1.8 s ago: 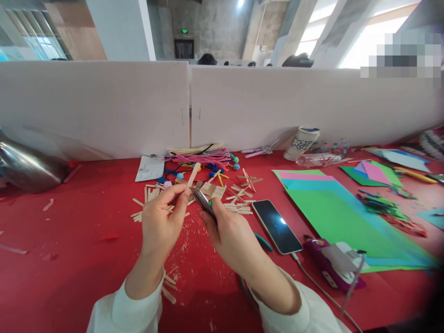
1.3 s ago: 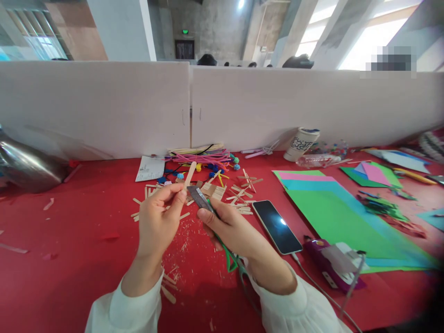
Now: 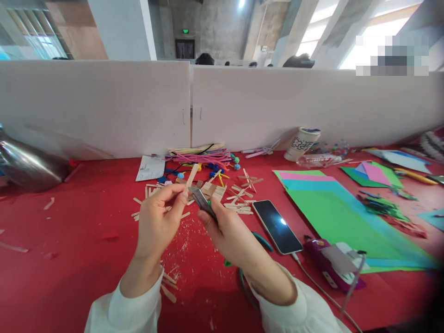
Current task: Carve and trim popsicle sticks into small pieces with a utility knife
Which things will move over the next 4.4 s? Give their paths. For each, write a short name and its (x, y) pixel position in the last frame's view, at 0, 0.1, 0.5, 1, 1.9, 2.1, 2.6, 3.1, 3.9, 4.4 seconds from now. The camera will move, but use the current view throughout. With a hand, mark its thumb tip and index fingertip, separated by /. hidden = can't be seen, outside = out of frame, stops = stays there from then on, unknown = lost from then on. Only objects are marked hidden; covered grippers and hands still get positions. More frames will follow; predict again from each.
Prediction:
green and black utility knife: (208, 209) (208, 211) (210, 221) (210, 208) stops
left hand: (185, 193)/(189, 192) (184, 193)/(188, 191) (186, 192)/(188, 187) (186, 190)/(186, 183) (186, 191)/(190, 190) (184, 191)/(186, 188) (182, 190)/(184, 188) (183, 190)/(185, 186) (185, 193)/(188, 190) (186, 192)/(189, 188)

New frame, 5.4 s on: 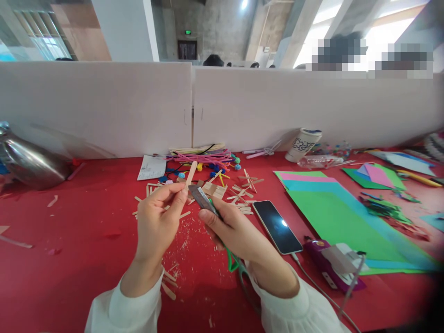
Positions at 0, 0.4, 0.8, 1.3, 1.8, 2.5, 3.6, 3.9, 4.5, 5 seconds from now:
wooden popsicle stick: (190, 178) (189, 178) (188, 177) (187, 177) (187, 177) (187, 178) (204, 191) (206, 194) (194, 179) (191, 178)
green and black utility knife: (211, 213) (210, 215) (210, 217) (206, 209) (207, 218) (208, 218) (219, 197) (220, 197) (219, 201) (211, 204)
left hand: (185, 191)/(188, 188) (183, 189)/(187, 187) (181, 188)/(184, 185) (185, 188)/(187, 187) (180, 188)/(185, 186) (182, 187)/(184, 186) (200, 205)/(207, 196) (202, 208)/(211, 200) (194, 192)/(196, 185) (190, 189)/(191, 185)
right hand: (199, 211)/(209, 221) (197, 208)/(207, 222) (195, 208)/(203, 219) (199, 213)/(207, 219) (193, 210)/(201, 220) (194, 210)/(202, 221) (209, 202)/(208, 205) (215, 202)/(219, 212) (210, 207)/(210, 200) (205, 208)/(217, 215)

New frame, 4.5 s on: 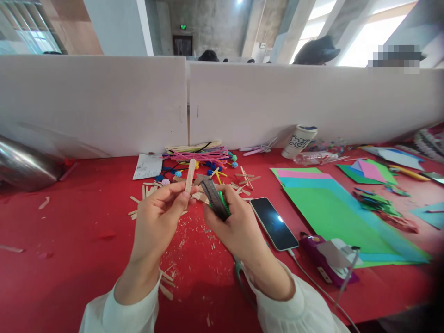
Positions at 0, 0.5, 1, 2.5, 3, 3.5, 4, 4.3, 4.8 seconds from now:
green and black utility knife: (216, 201) (208, 203) (207, 205) (206, 206) (204, 205) (204, 207) (206, 212) (206, 212) (204, 206)
left hand: (189, 191)/(191, 184) (186, 189)/(186, 184) (184, 194)/(189, 192) (179, 189)/(182, 187) (180, 191)/(184, 186) (178, 192)/(185, 190) (178, 191)/(183, 187) (181, 189)/(184, 184) (182, 190)/(187, 182)
right hand: (206, 207)/(206, 200) (201, 208)/(213, 215) (202, 212)/(213, 216) (196, 212)/(211, 220) (198, 213)/(209, 221) (197, 213)/(209, 219) (191, 210)/(203, 221) (192, 213)/(204, 224) (197, 213)/(210, 218)

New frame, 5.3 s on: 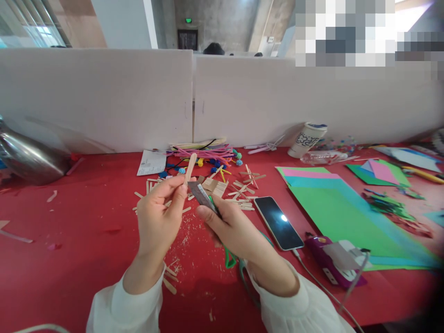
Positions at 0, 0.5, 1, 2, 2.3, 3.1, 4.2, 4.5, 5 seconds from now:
wooden popsicle stick: (189, 172) (186, 177) (188, 190) (184, 184) (185, 185) (214, 198) (194, 181) stops
green and black utility knife: (209, 205) (219, 192) (225, 196) (213, 203) (214, 203) (242, 185) (214, 202) stops
left hand: (184, 186)/(190, 179) (196, 185)/(193, 184) (188, 186)/(192, 191) (179, 180)/(187, 183) (182, 181)/(188, 182) (207, 211)/(213, 214) (186, 188)/(190, 192) (186, 191)/(191, 195) (185, 190)/(190, 196)
right hand: (196, 207)/(209, 220) (199, 200)/(204, 196) (207, 207)/(214, 207) (208, 210)/(211, 211) (211, 211)/(213, 211) (224, 190)/(226, 190) (210, 207)/(215, 209) (212, 207)/(216, 209) (207, 211)/(211, 213)

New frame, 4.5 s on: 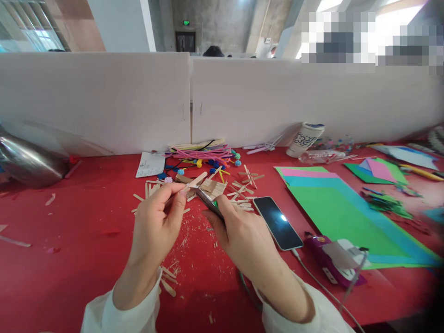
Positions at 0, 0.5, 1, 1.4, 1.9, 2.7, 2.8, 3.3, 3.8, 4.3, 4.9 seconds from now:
wooden popsicle stick: (193, 183) (192, 182) (188, 180) (191, 182) (190, 180) (191, 180) (192, 182) (191, 179) (204, 188) (208, 190) (210, 202)
green and black utility knife: (212, 205) (210, 206) (208, 201) (208, 203) (206, 205) (208, 204) (208, 205) (209, 210) (224, 189) (225, 188) (222, 194)
left hand: (184, 193)/(189, 196) (182, 191)/(187, 198) (180, 188)/(186, 190) (182, 190)/(188, 193) (178, 188)/(185, 192) (181, 189)/(188, 190) (183, 191)/(190, 192) (180, 188)/(185, 192) (195, 196)/(202, 194) (205, 206)/(213, 191) (210, 213)/(221, 202)
right hand: (209, 208)/(214, 210) (205, 212)/(208, 214) (203, 209)/(211, 216) (206, 209)/(210, 211) (196, 209)/(205, 216) (202, 210)/(207, 211) (206, 209)/(210, 211) (196, 209)/(204, 218) (208, 195)/(210, 198) (214, 194)/(212, 195) (218, 199)/(216, 202)

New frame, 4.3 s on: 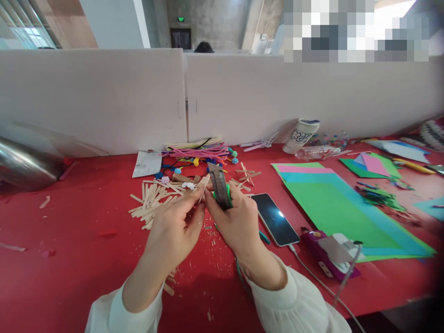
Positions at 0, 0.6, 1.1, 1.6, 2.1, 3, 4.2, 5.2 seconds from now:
wooden popsicle stick: (203, 189) (205, 201) (205, 196) (190, 194) (210, 194) (190, 176) (201, 242) (197, 239)
green and black utility knife: (220, 187) (218, 193) (248, 187) (229, 189) (233, 183) (208, 202) (211, 220) (224, 234)
left hand: (201, 205)/(208, 190) (205, 212)/(217, 200) (200, 201)/(210, 198) (187, 189)/(187, 198) (209, 210)/(204, 227) (182, 190)/(188, 194) (201, 255)/(199, 259) (202, 254)/(195, 220)
right hand: (209, 193)/(208, 193) (213, 197)/(212, 200) (227, 194)/(226, 204) (212, 197)/(224, 209) (212, 191)/(215, 196) (204, 209)/(207, 207) (204, 231)/(207, 232) (224, 239)/(210, 225)

